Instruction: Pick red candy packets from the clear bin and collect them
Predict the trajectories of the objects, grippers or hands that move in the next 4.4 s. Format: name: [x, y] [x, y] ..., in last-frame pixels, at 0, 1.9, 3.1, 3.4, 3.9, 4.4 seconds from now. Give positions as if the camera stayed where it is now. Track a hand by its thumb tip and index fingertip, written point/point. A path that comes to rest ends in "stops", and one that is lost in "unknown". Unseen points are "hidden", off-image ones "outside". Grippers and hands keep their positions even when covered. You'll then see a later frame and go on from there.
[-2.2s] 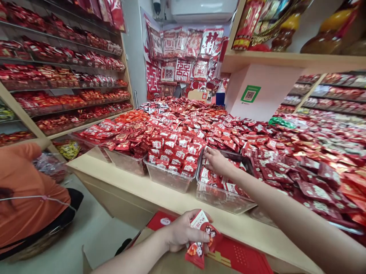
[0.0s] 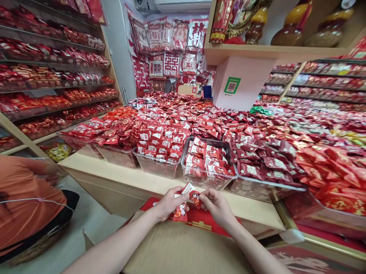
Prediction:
left hand: [190, 195]/[190, 193] [212, 153]/[213, 152] [203, 142]/[200, 140] [198, 147]/[198, 143] [196, 148]/[198, 143] [201, 142]/[198, 140]
right hand: [201, 195]/[201, 200] [224, 144]/[223, 147] [212, 147]/[212, 146] [214, 146]/[212, 144] [208, 150]/[203, 141] [205, 147]/[202, 143]

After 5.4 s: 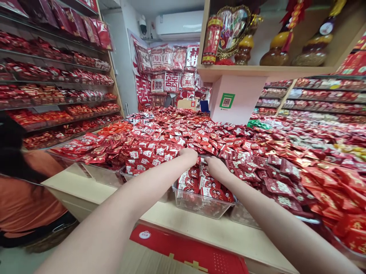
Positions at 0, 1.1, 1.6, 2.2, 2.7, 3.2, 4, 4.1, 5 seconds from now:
bunch of red candy packets: hidden hidden hidden hidden [175, 222] [178, 228] [181, 247] [182, 245] [185, 252]
right hand: [208, 165]/[207, 163] [202, 167]/[199, 160] [198, 167]/[197, 161] [206, 167]/[204, 165] [179, 238]/[179, 219] [193, 222]/[191, 220] [186, 183]/[187, 176] [186, 177]/[188, 169] [193, 193]/[193, 194]

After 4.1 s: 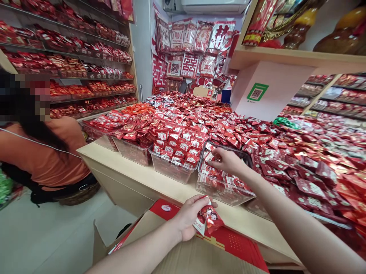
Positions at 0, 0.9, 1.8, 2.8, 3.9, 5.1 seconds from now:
bunch of red candy packets: [208, 218] [210, 224] [211, 226] [212, 229] [213, 230] [210, 217]
left hand: [210, 198]/[211, 200] [217, 211]/[217, 207] [220, 216]/[220, 211] [223, 223]/[222, 216] [223, 226]/[222, 218] [212, 199]/[215, 194]
right hand: [211, 161]/[213, 155] [215, 177]/[214, 178] [214, 177]/[214, 176] [212, 175]/[218, 174] [217, 173]/[213, 176] [231, 177]/[233, 180]

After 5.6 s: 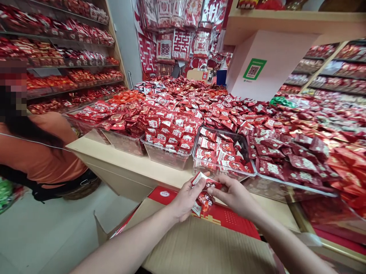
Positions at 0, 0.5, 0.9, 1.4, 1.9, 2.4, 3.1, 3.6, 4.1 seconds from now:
bunch of red candy packets: [204, 199] [206, 203] [206, 206] [205, 205] [204, 205] [205, 207] [205, 207] [202, 191] [203, 192]
red and white candy packet: [208, 183] [224, 146] hidden hidden hidden hidden hidden hidden hidden
left hand: [203, 180]/[208, 173] [206, 183]/[208, 181] [209, 187]/[209, 186] [208, 188]/[208, 185] [208, 192]/[208, 185] [209, 193]/[210, 187] [209, 194]/[209, 187] [210, 193]/[203, 173] [209, 188]/[204, 178]
right hand: [208, 187]/[209, 188] [225, 144]/[225, 150] [208, 150]/[212, 151] [217, 141]/[215, 141] [222, 139]/[221, 137] [215, 136]/[216, 135] [208, 134]/[206, 134] [213, 196]/[209, 193] [219, 192]/[218, 193]

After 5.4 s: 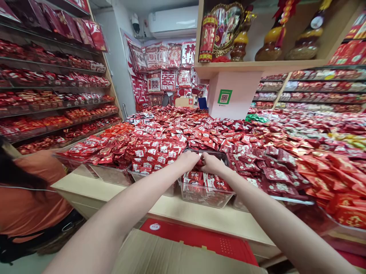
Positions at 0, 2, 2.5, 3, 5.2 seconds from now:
left hand: [195, 161]/[198, 161] [193, 175]/[197, 169] [191, 174]/[193, 171] unknown
right hand: [203, 168]/[202, 161] [201, 171]/[201, 166] [203, 167]/[201, 170] [209, 167]/[210, 170] [217, 170]/[215, 171]

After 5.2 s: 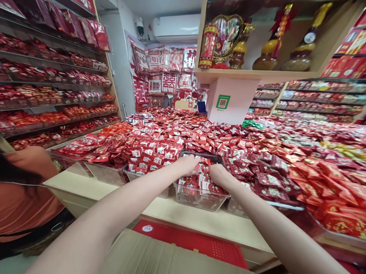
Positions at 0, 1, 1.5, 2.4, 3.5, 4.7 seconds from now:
red and white candy packet: hidden [196, 213] [198, 209] [194, 210] [220, 169] hidden
left hand: [198, 175]/[199, 163] [198, 204]/[199, 194] [194, 206]/[192, 194] [189, 203]/[195, 196] [194, 212]/[193, 199] [199, 240]/[208, 235]
right hand: [212, 173]/[210, 174] [204, 205]/[207, 215] [202, 210]/[203, 209] [205, 212]/[204, 206] [224, 170]/[224, 169] [192, 166]/[191, 164]

